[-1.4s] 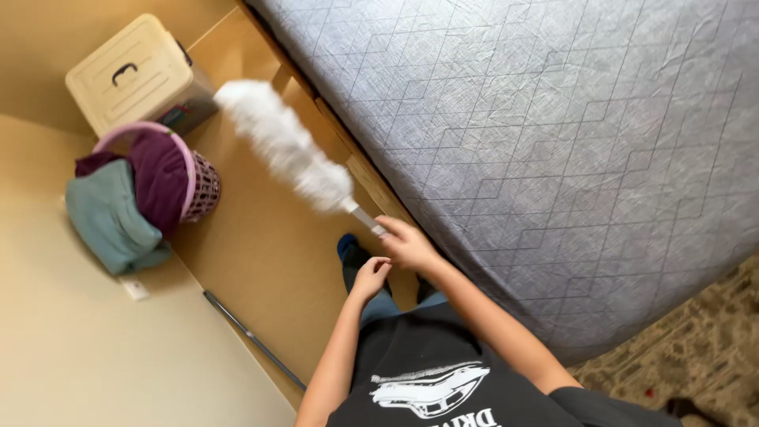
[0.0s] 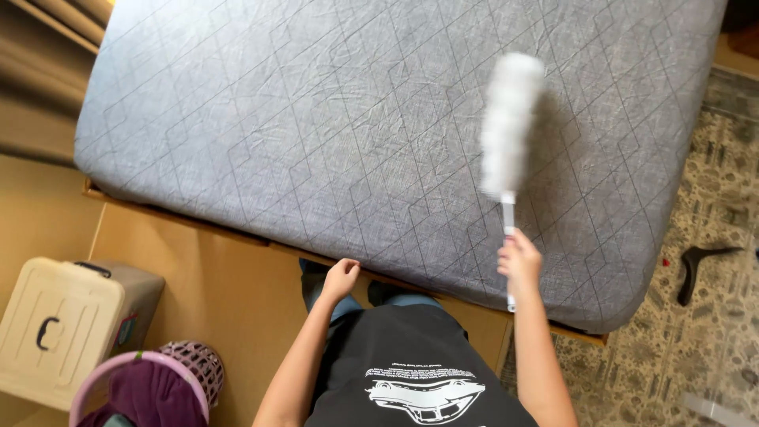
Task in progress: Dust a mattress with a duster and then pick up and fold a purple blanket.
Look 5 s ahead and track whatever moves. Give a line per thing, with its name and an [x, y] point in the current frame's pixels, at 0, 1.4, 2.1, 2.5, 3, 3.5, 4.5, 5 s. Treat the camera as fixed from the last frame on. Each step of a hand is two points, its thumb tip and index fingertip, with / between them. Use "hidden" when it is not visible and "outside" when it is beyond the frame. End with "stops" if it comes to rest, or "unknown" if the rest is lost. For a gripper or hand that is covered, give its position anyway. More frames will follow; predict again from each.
white fluffy duster: [508, 148] [487, 139] [145, 116] [536, 212] [544, 78] [115, 35] outside outside
left hand: [358, 267]/[357, 263] [251, 205]/[209, 155] [237, 218]/[223, 180] [275, 190]/[253, 149] [306, 175]/[290, 111] [307, 188]/[298, 131] [341, 112]/[333, 53] [338, 102]/[330, 42]
right hand: [506, 242]/[508, 226] [431, 176]/[430, 174] [252, 189]/[246, 176] [473, 253]/[479, 246] [484, 127]/[486, 128] [234, 76]/[220, 68] outside [417, 18]/[417, 6]

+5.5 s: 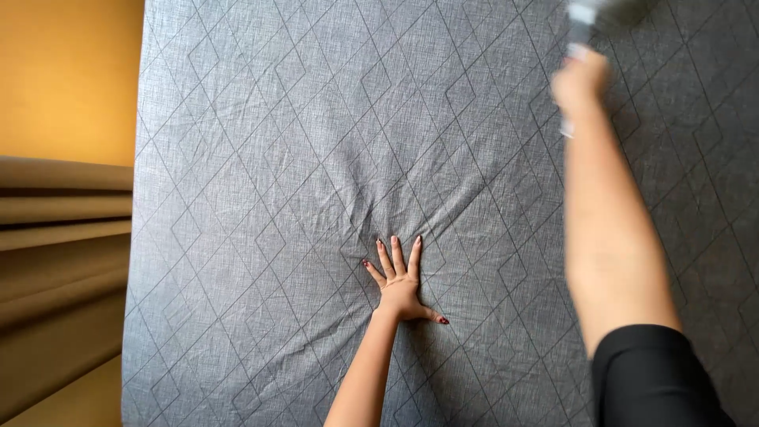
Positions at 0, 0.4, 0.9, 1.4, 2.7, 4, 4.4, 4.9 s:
white fluffy duster: [599, 12] [108, 261] outside [163, 426] outside outside outside outside
left hand: [443, 326]/[413, 239] [425, 280]/[416, 249] [447, 344]/[417, 261] outside outside outside outside outside
right hand: [565, 63]/[566, 61] [262, 257]/[240, 249] [711, 410]/[706, 399] outside outside outside outside outside

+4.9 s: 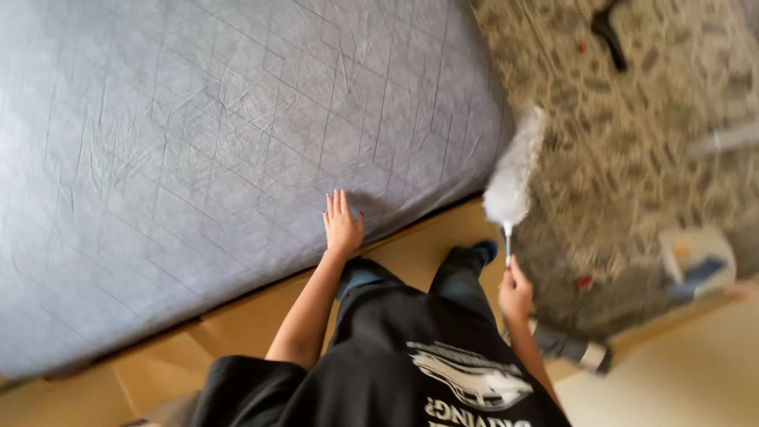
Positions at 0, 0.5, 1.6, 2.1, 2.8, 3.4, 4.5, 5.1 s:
white fluffy duster: [512, 184] [506, 110] outside outside outside outside outside outside
left hand: [361, 212]/[341, 187] [469, 168]/[433, 156] [506, 111]/[445, 142] [510, 7]/[459, 46] outside/[410, 0] outside outside outside
right hand: [508, 273]/[514, 258] [585, 214]/[578, 194] [595, 8]/[575, 1] outside outside outside outside outside

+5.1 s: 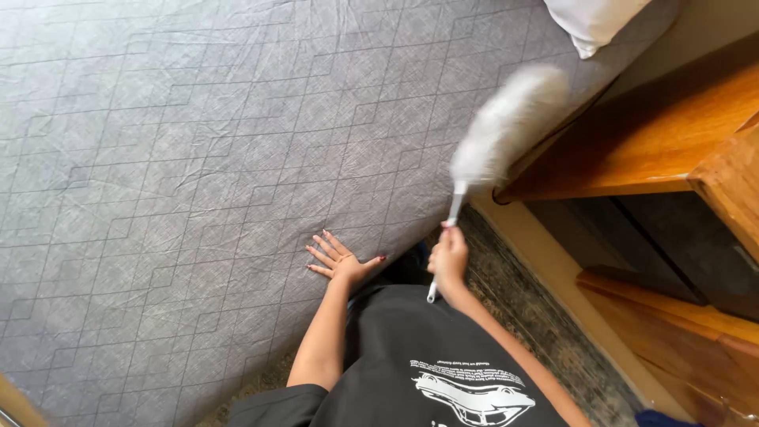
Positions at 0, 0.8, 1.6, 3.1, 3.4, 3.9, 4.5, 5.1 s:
white fluffy duster: [492, 142] [526, 225] [155, 354] outside outside outside outside outside
left hand: [385, 259]/[322, 232] [293, 347]/[249, 320] outside outside outside outside outside outside
right hand: [445, 231]/[439, 224] [460, 276]/[455, 272] [289, 379]/[274, 365] outside outside outside outside outside

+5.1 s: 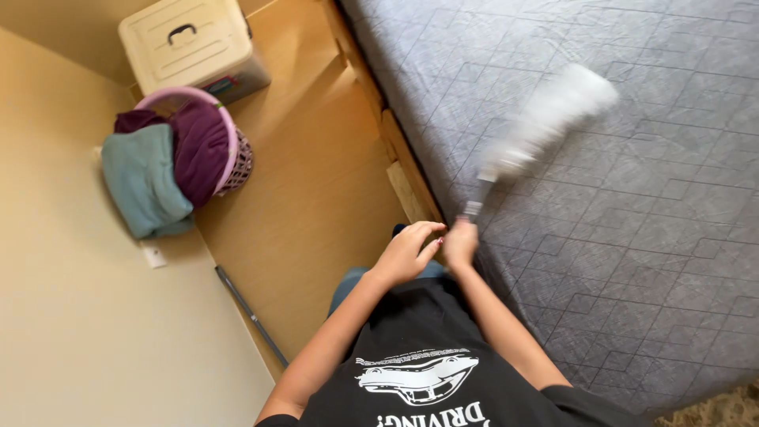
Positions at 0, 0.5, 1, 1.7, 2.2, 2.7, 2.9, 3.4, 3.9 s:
white fluffy duster: [531, 133] [493, 60] outside outside outside outside outside outside outside
left hand: [438, 243]/[441, 229] [427, 158]/[435, 151] [330, 54]/[341, 48] outside outside outside outside outside outside
right hand: [462, 216]/[458, 229] [478, 180]/[474, 183] [343, 96]/[347, 102] [420, 36]/[415, 49] outside outside outside outside outside

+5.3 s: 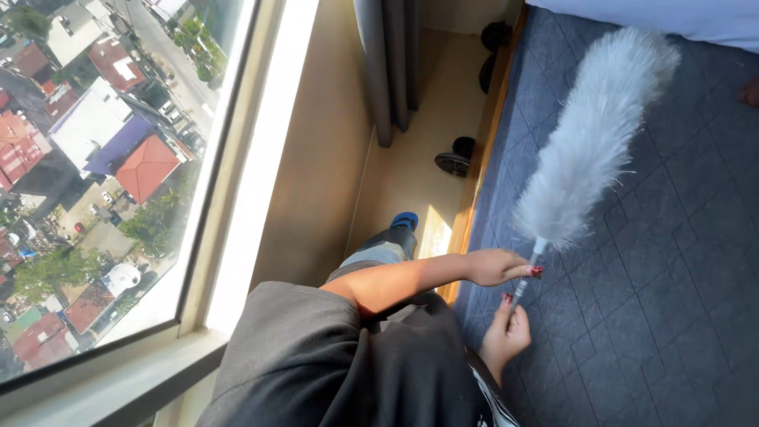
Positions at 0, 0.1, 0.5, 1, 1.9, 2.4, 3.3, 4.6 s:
white fluffy duster: [579, 160] [608, 179] [701, 397] [436, 192] [437, 236] outside [611, 234] [758, 224]
left hand: [532, 267]/[533, 271] [530, 260]/[531, 265] [505, 240]/[505, 254] [511, 278]/[496, 289] [511, 293]/[500, 306] [535, 343]/[539, 345] [479, 289]/[478, 306] [533, 197]/[529, 215]
right hand: [508, 300]/[507, 294] [526, 302]/[524, 297] [592, 395]/[617, 398] [463, 294]/[464, 285] [458, 377]/[468, 349] outside [549, 348]/[550, 343] [645, 294]/[659, 286]

